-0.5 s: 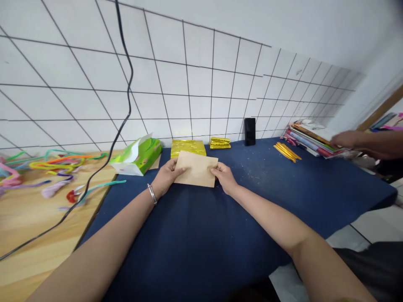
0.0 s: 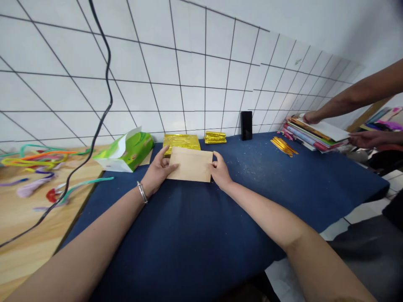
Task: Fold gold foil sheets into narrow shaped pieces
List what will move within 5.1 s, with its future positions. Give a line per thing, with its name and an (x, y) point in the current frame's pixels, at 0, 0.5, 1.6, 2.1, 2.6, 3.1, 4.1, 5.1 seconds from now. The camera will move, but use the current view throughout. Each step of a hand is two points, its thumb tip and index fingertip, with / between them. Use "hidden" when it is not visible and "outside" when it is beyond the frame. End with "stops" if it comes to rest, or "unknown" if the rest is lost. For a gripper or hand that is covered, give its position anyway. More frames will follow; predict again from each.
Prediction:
gold foil sheet with tan paper backing: (190, 165) (185, 159) (187, 162) (183, 163) (186, 164) (190, 163) (193, 162) (191, 167)
left hand: (178, 165)/(169, 148) (173, 164)/(174, 158) (167, 183)/(175, 171) (168, 174)/(173, 169) (171, 170)/(175, 165) (174, 159)/(173, 155) (182, 163)/(173, 143) (179, 165)/(176, 158)
right hand: (209, 165)/(213, 151) (209, 172)/(203, 156) (206, 164)/(205, 170) (201, 169)/(200, 162) (204, 166)/(200, 165) (207, 163)/(209, 170) (208, 162)/(208, 157) (209, 163)/(206, 161)

